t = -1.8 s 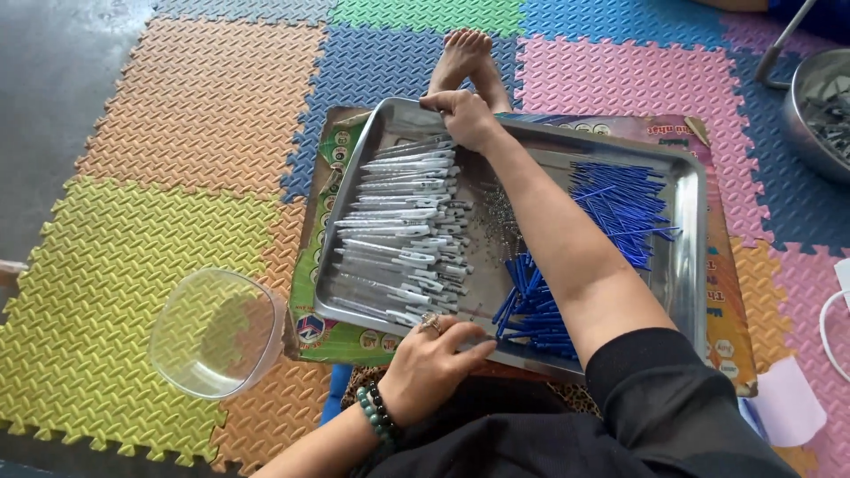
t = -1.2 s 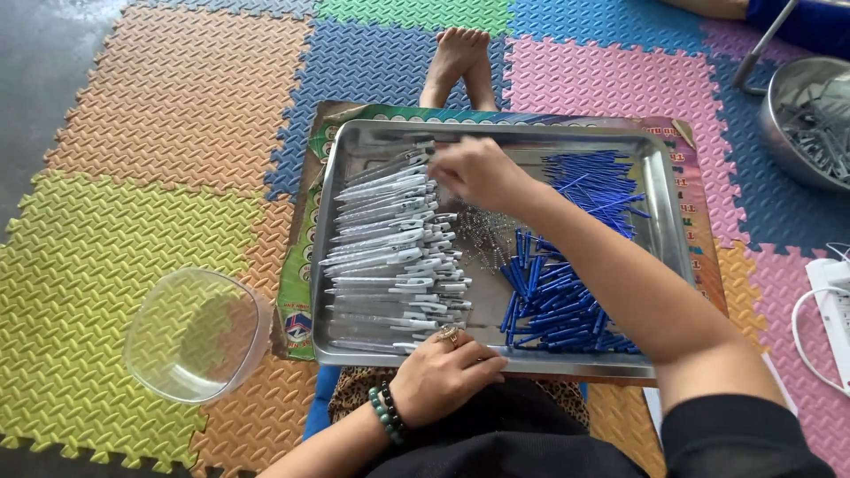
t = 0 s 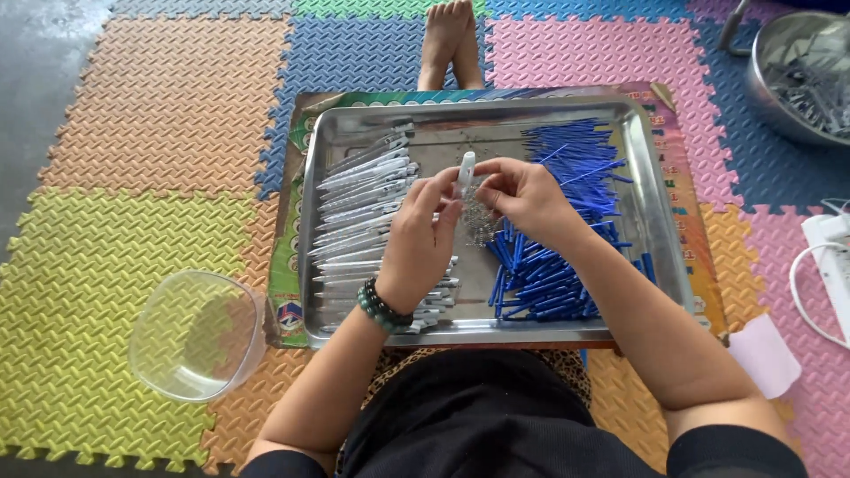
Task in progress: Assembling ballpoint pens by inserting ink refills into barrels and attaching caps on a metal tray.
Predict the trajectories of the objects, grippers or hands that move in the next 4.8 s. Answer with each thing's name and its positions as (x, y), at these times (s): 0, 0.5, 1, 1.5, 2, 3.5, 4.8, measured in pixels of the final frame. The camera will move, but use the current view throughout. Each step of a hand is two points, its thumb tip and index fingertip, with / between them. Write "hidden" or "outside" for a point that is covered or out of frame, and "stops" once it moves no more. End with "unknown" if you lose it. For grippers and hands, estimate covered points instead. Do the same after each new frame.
white and clear pen barrel: (462, 183) (459, 198) (479, 213) (465, 212) (462, 211) (494, 227) (488, 233)
thin blue ink refill: hidden hidden hidden hidden (563, 162) (511, 172) hidden
left hand: (455, 201)/(456, 168) (458, 211)/(456, 175) (471, 230)/(478, 188) (458, 222)/(463, 163) (453, 218)/(470, 167) (489, 242)/(495, 193) (485, 241)/(492, 196)
right hand: (481, 194)/(471, 181) (505, 168)/(505, 147) (491, 184)/(492, 174) (574, 166)/(570, 162) (565, 171)/(560, 166) (507, 184)/(518, 141) (526, 157)/(521, 141)

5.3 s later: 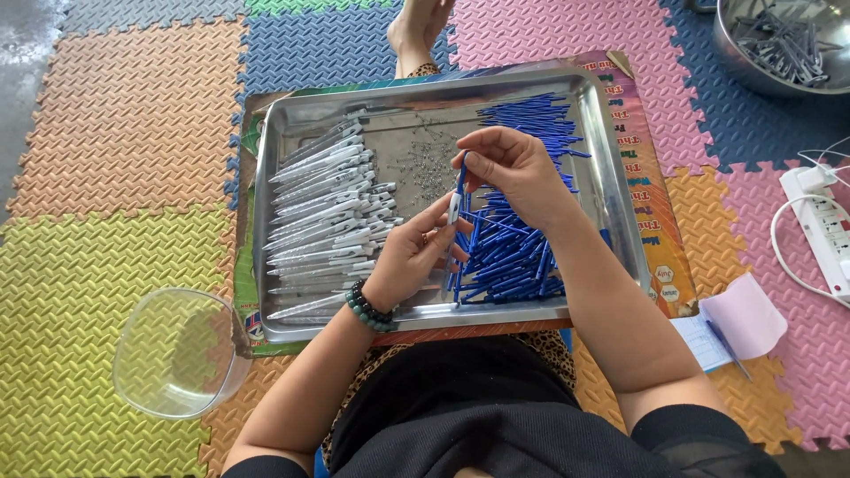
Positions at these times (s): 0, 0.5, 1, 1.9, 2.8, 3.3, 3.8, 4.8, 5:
white and clear pen barrel: (452, 222) (451, 218) (454, 207) (460, 200) (392, 187) (132, 299) (198, 371) stops
white and clear pen barrel: hidden hidden hidden hidden hidden hidden hidden (339, 272) (417, 262)
blue pen plunger cap: (461, 178) (461, 185) (465, 170) (471, 167) (381, 144) (124, 276) hidden hidden hidden
left hand: (450, 231)/(454, 192) (448, 230)/(455, 193) (445, 225)/(452, 195) (446, 226)/(458, 200) (394, 208)/(405, 187) (152, 314)/(141, 306) (162, 302)/(143, 289) (333, 286)/(340, 265) (418, 271)/(422, 245)
right hand: (469, 156)/(462, 141) (465, 171)/(464, 160) (470, 168)/(465, 160) (476, 164)/(473, 162) (470, 199)/(471, 199) (425, 265)/(424, 261) (425, 282)/(426, 275) (485, 152)/(489, 134) (478, 157)/(480, 141)

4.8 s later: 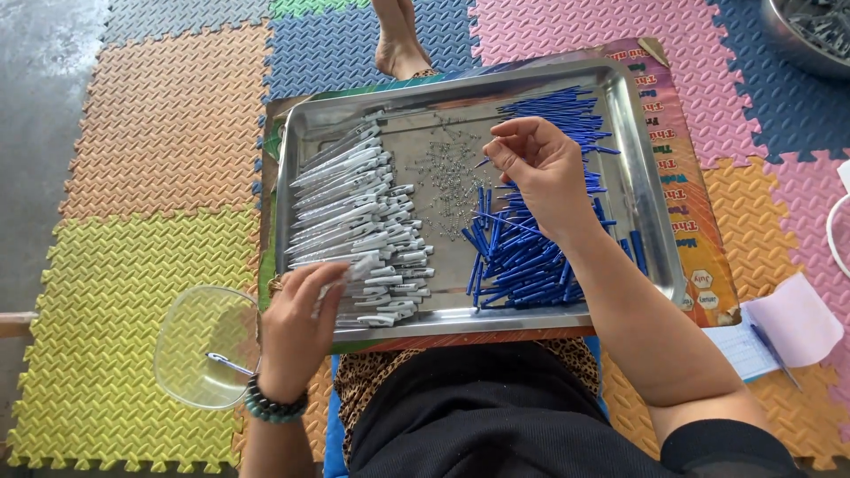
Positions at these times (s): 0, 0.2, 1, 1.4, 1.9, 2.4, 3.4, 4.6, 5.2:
white and clear pen barrel: (348, 274) (424, 262) (460, 250) (457, 251) (446, 245) (449, 244) (447, 247) (431, 252) (429, 255)
thin blue ink refill: hidden hidden hidden hidden (498, 212) (477, 206) hidden hidden hidden
left hand: (343, 286)/(349, 267) (426, 271)/(429, 245) (455, 265)/(459, 237) (452, 267)/(456, 238) (442, 263)/(441, 226) (440, 265)/(443, 229) (439, 265)/(440, 226) (425, 259)/(405, 217) (425, 259)/(399, 216)
right hand: (491, 149)/(494, 131) (483, 155)/(485, 139) (463, 207)/(459, 195) (462, 218)/(457, 207) (504, 217)/(508, 215) (500, 205)/(491, 199) (522, 162)/(518, 156) (519, 180)/(521, 179) (523, 163)/(522, 165)

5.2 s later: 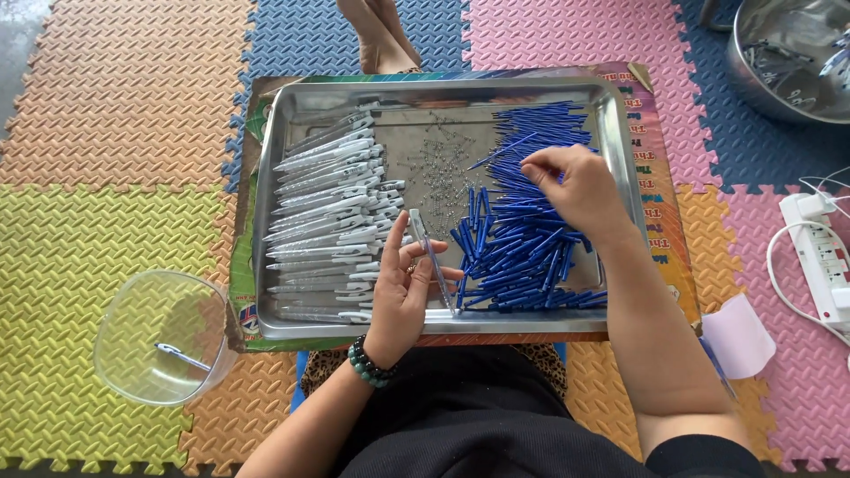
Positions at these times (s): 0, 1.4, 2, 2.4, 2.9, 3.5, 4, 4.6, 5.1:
white and clear pen barrel: (428, 255) (444, 246) (449, 242) (448, 241) (449, 242) (449, 243) (144, 250) (199, 325) (199, 325)
blue pen plunger cap: hidden (461, 203) (466, 205) (461, 212) (459, 215) (459, 217) (147, 225) (192, 301) hidden
left hand: (423, 259)/(399, 212) (442, 265)/(442, 228) (438, 264)/(445, 230) (435, 263)/(445, 232) (437, 264)/(445, 233) (437, 266)/(446, 234) (143, 280)/(134, 255) (315, 255)/(329, 240) (416, 265)/(416, 243)
right hand: (527, 172)/(526, 173) (467, 204)/(462, 173) (472, 185)/(477, 171) (468, 193)/(470, 192) (463, 208)/(464, 211) (463, 207)/(461, 209) (455, 235)/(458, 224) (459, 228)/(459, 223) (455, 228)/(446, 190)

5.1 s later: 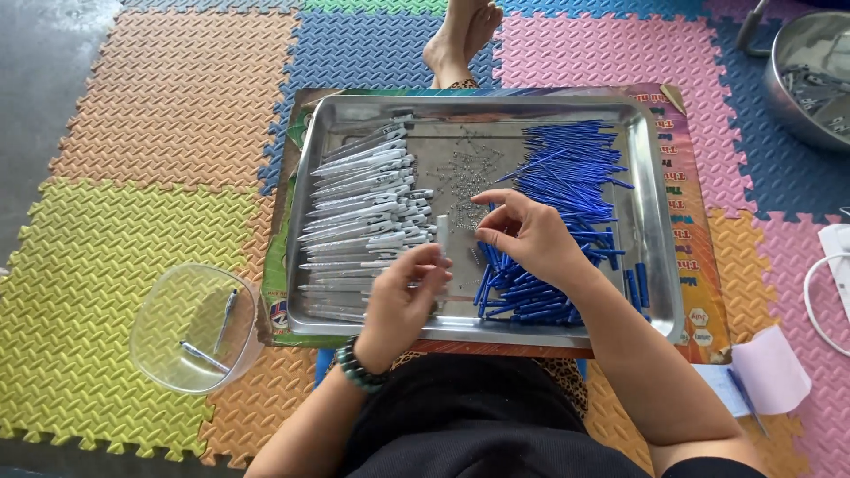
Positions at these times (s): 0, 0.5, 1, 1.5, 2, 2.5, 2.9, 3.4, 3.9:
white and clear pen barrel: (440, 246) (458, 248) (457, 241) (474, 259) stops
thin blue ink refill: hidden hidden hidden hidden hidden hidden (563, 198) (533, 183) (506, 208)
left hand: (440, 270)/(441, 248) (459, 267)/(463, 241) (460, 262)/(464, 237) (469, 280)/(478, 255) (468, 282)/(477, 253) (468, 282)/(478, 254) (467, 278)/(476, 252) stops
right hand: (480, 235)/(472, 198) (478, 237)/(468, 223) (483, 218)/(480, 216) (494, 215)/(490, 198) (501, 216)/(498, 207) (496, 227)/(491, 221) (565, 197)/(565, 196) (544, 182)/(536, 182) (527, 185)/(512, 184)

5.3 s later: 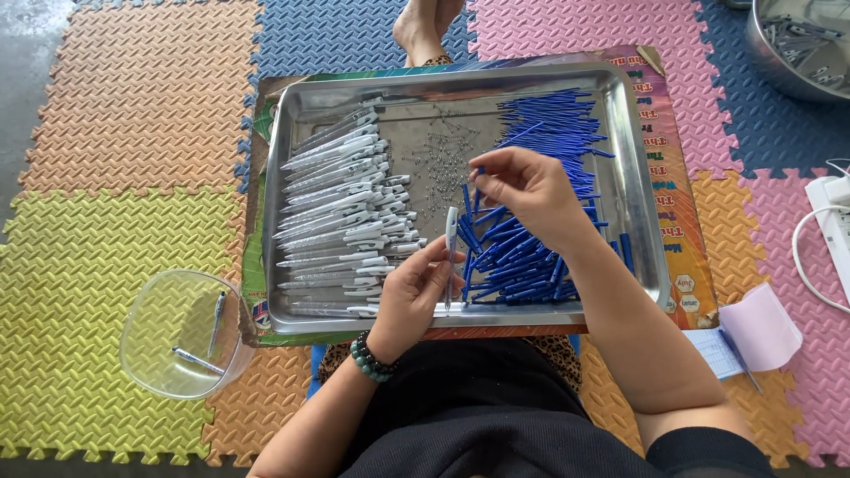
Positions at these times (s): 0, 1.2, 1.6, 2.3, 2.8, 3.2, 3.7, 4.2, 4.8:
clear plastic container: (186, 333) (186, 333) (186, 333) (186, 333) (186, 333) (186, 333) (186, 333) (186, 333) (223, 329)
white and clear pen barrel: (450, 247) (455, 241) (455, 241) (391, 233) (105, 256) (231, 317) (231, 317) (231, 317) hidden
white and clear pen barrel: hidden hidden hidden hidden hidden hidden (343, 267) (154, 266) hidden
blue pen plunger cap: (478, 190) (467, 202) (464, 207) (384, 189) (91, 228) hidden hidden hidden hidden
left hand: (445, 265)/(450, 232) (445, 266)/(453, 233) (444, 267)/(452, 235) (385, 258)/(387, 225) (122, 284)/(97, 265) (338, 273)/(342, 256) (346, 275)/(358, 262) (153, 281)/(166, 277) (261, 298)/(270, 302)
right hand: (481, 184)/(474, 163) (473, 196)/(466, 191) (468, 204)/(463, 202) (455, 223)/(458, 217) (453, 244)/(453, 239) (455, 214)/(450, 208) (463, 200)/(461, 190) (471, 198)/(469, 190) (473, 198)/(469, 191)

